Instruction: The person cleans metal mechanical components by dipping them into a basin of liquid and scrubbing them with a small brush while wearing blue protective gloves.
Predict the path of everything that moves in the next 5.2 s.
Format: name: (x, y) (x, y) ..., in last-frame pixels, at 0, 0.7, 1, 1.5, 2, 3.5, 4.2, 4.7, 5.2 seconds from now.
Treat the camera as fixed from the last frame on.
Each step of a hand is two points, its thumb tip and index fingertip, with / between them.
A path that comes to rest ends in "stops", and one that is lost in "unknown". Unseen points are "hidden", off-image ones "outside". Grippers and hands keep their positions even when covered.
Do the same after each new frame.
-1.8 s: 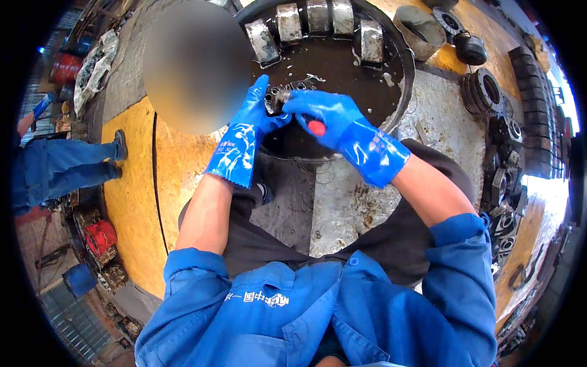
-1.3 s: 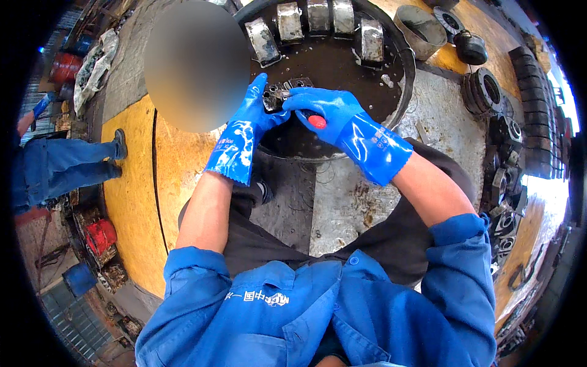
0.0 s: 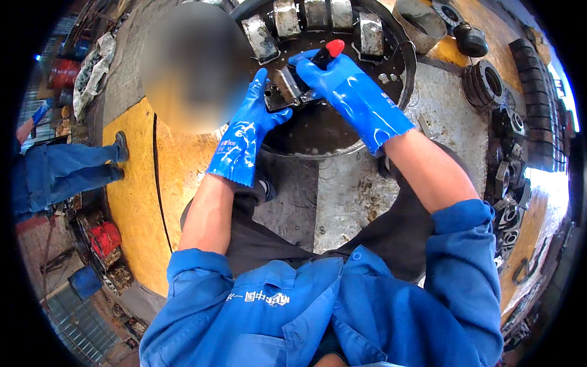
small brush with red-tipped handle: (310, 66) (310, 68) (314, 77) (350, 83) (328, 57) (330, 74) (328, 72) (307, 72) (327, 67)
left hand: (270, 81)/(271, 77) (269, 71)/(275, 78) (264, 70)/(276, 78) (273, 74)/(271, 77) (288, 111)/(265, 75) (290, 110)/(268, 74) (295, 100)/(269, 74) (281, 84)/(271, 76) (289, 93)/(270, 74)
right hand: (299, 65)/(294, 65) (297, 63)/(301, 69) (300, 78)/(306, 83) (335, 83)/(338, 89) (319, 59)/(315, 60) (321, 83)/(311, 76) (323, 79)/(313, 74) (293, 80)/(283, 73) (312, 72)/(304, 68)

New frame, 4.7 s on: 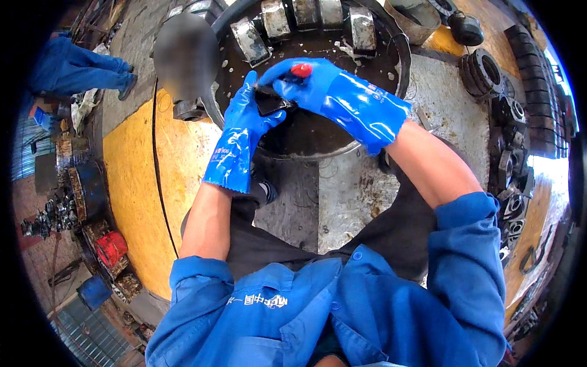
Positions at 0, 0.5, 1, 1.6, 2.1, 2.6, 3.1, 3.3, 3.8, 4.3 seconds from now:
metal bearing housing block: (276, 101) (283, 95) (287, 90) (272, 83) (267, 79) (270, 79) (288, 80) (286, 80) (285, 81) (289, 79)
small brush with red-tipped handle: (287, 79) (310, 70) (339, 73) (341, 72) (330, 76) (311, 50) stops
left hand: (270, 88)/(261, 80) (280, 96)/(260, 78) (284, 111)/(256, 71) (275, 98)/(241, 75) (273, 92)/(234, 78) (278, 92)/(236, 81) (295, 96)/(256, 72) (293, 99)/(259, 71) (276, 93)/(269, 93) (285, 86)/(281, 93)
right hand: (281, 83)/(270, 78) (300, 73)/(292, 70) (326, 75)/(325, 71) (327, 71)/(333, 78) (323, 83)/(325, 77) (289, 121)/(290, 105) (260, 123)/(254, 111) (267, 129)/(263, 122) (273, 120)/(277, 115) (290, 112)/(283, 112)

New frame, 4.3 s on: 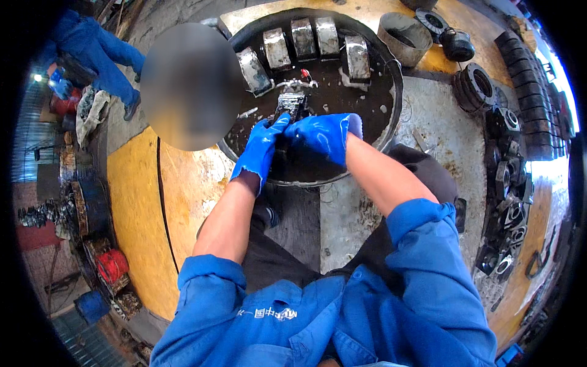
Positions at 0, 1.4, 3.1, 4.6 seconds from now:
metal bearing housing block: (290, 108) (290, 136) (289, 120) (283, 136)
left hand: (287, 115)/(283, 121) (272, 110)/(281, 102) (276, 97)/(279, 102) (269, 96)/(271, 92)
right hand: (291, 140)/(285, 140) (293, 102)/(283, 111) (285, 109)/(289, 115) (296, 117)/(278, 106)

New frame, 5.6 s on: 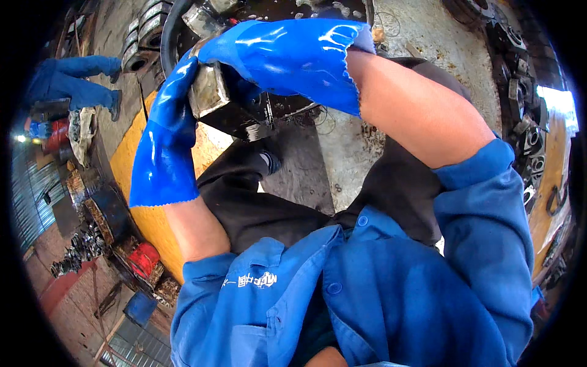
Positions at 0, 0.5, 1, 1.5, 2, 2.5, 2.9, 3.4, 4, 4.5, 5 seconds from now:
small brush with red-tipped handle: (234, 22) (234, 22) (234, 22) (234, 22) (234, 22) (234, 22) (234, 22) (238, 23) (290, 32) (269, 75) (260, 74)
left hand: (187, 63)/(197, 55) (188, 77)/(196, 62) unknown
right hand: (238, 98)/(212, 88) (275, 34)/(268, 28) (253, 52)/(259, 53) (243, 68)/(247, 71) (250, 76)/(253, 74) (255, 61)/(264, 74) (251, 36)/(262, 25) (242, 33)/(249, 29) (282, 36)/(269, 29) (259, 77)/(243, 66) (247, 76)/(234, 67)

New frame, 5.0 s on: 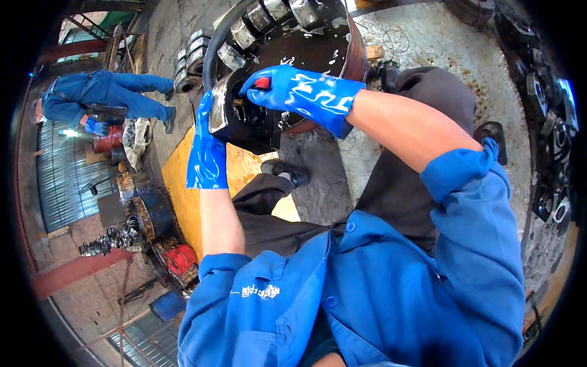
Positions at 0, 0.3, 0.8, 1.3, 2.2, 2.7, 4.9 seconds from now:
small brush with red-tipped handle: (252, 94) (252, 91) (251, 92) (262, 120) (263, 122) (258, 116) (253, 84)
right hand: (250, 96)/(243, 90) (247, 96)/(238, 88) (247, 102)/(244, 98) (269, 130)/(256, 129) (270, 123)/(253, 124) (271, 122)/(258, 119) (250, 92)/(251, 90)

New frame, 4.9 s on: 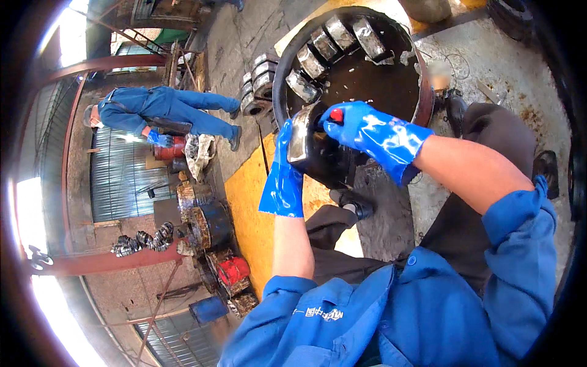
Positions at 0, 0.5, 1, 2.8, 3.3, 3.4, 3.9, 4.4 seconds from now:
small brush with red-tipped handle: (330, 120) (327, 114) (330, 125) (324, 116) (327, 129) (327, 134) (334, 128) (331, 115)
right hand: (327, 127)/(327, 124) (323, 121)/(326, 118) (323, 134)/(322, 130) (323, 130)/(332, 127) (336, 138)/(335, 135) (336, 146)/(334, 143) (342, 136)/(339, 133) (327, 124)/(324, 117)

